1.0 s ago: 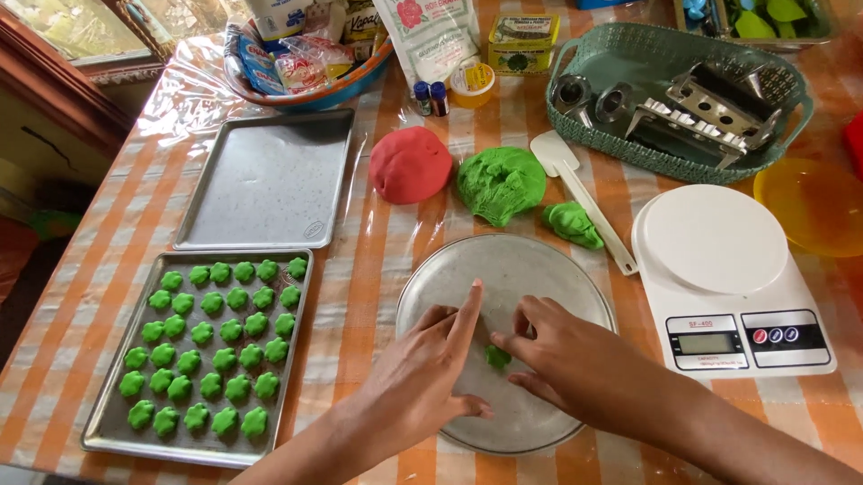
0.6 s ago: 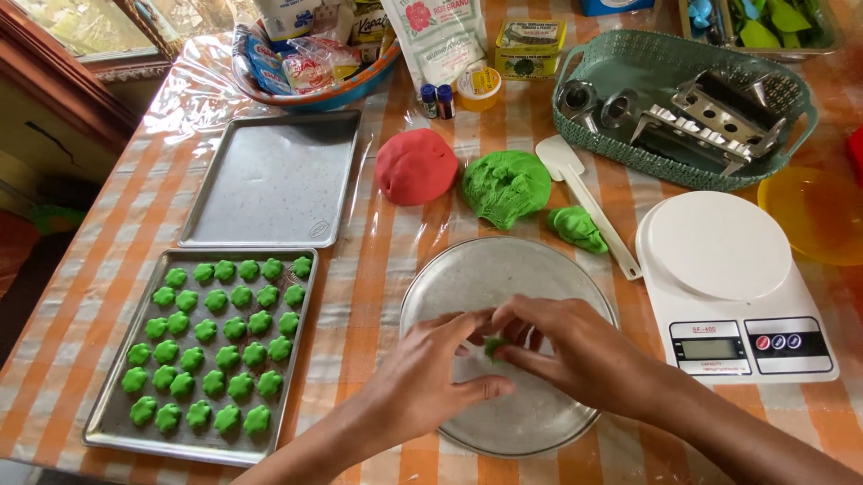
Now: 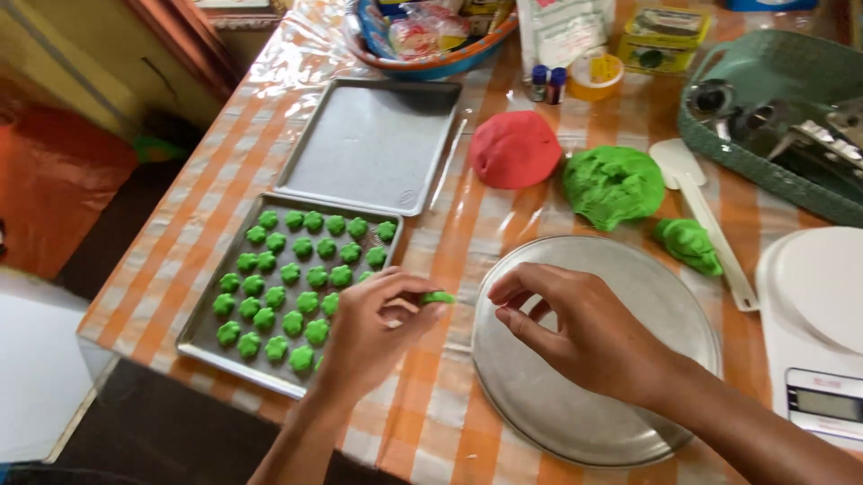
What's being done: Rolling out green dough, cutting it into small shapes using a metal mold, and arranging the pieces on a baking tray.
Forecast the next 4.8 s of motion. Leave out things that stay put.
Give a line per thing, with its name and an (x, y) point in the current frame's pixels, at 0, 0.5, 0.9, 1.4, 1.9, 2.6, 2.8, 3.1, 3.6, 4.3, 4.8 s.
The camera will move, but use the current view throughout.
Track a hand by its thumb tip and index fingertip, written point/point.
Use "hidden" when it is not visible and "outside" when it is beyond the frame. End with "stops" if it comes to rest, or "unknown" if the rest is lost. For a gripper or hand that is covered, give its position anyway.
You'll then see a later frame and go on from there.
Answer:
flower-shaped green dough piece: (437, 298) (194, 322) (206, 328) (223, 329) (223, 329) hidden hidden hidden hidden hidden hidden
small green dough lump: (689, 245) (689, 245) (689, 245) (689, 245) (676, 226) (690, 264) (690, 263) (688, 261) (669, 250) (708, 258) (729, 272)
left hand: (444, 307)/(442, 291) (191, 321)/(185, 320) (203, 323)/(198, 323) (440, 283)/(440, 263) (657, 282)/(664, 210) (718, 273)/(686, 276) (746, 270)/(685, 270) (752, 280)/(687, 272) (714, 237)/(689, 255) (757, 240)/(731, 277) (670, 191)/(782, 192)
right hand: (499, 314)/(493, 307) (481, 329)/(467, 319) (547, 305)/(533, 294) (743, 219)/(738, 218) (673, 242)/(679, 213) outside outside outside outside outside (680, 248)/(696, 218)

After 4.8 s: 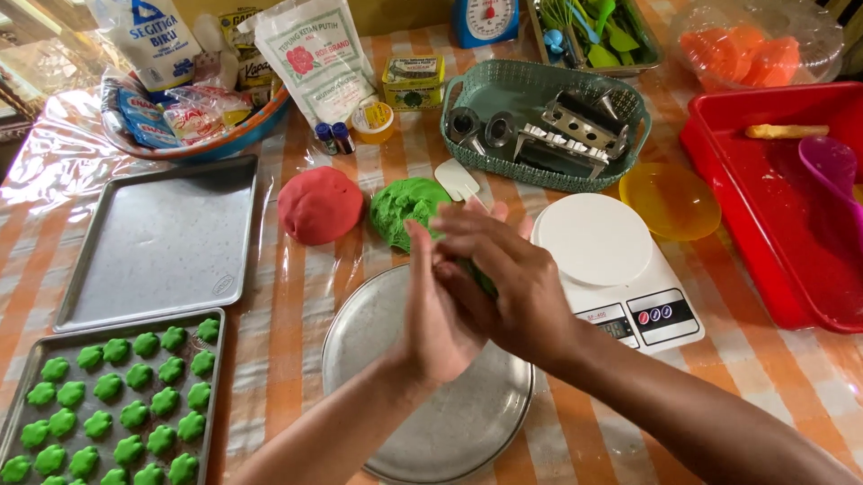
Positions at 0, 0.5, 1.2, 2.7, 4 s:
small green dough lump: (479, 276) (583, 189) (622, 217) (604, 231) (604, 231)
white plastic spatula: (473, 199) (473, 199) (473, 199) (469, 193) (427, 248)
left hand: (412, 226)/(497, 199) (445, 212)/(462, 197) (452, 215)/(465, 216) (396, 250)/(392, 245) (373, 270)/(380, 273)
right hand: (437, 271)/(436, 243) (549, 190)/(559, 177) (605, 232)/(599, 207) (512, 242)/(511, 218) (474, 263)/(447, 260)

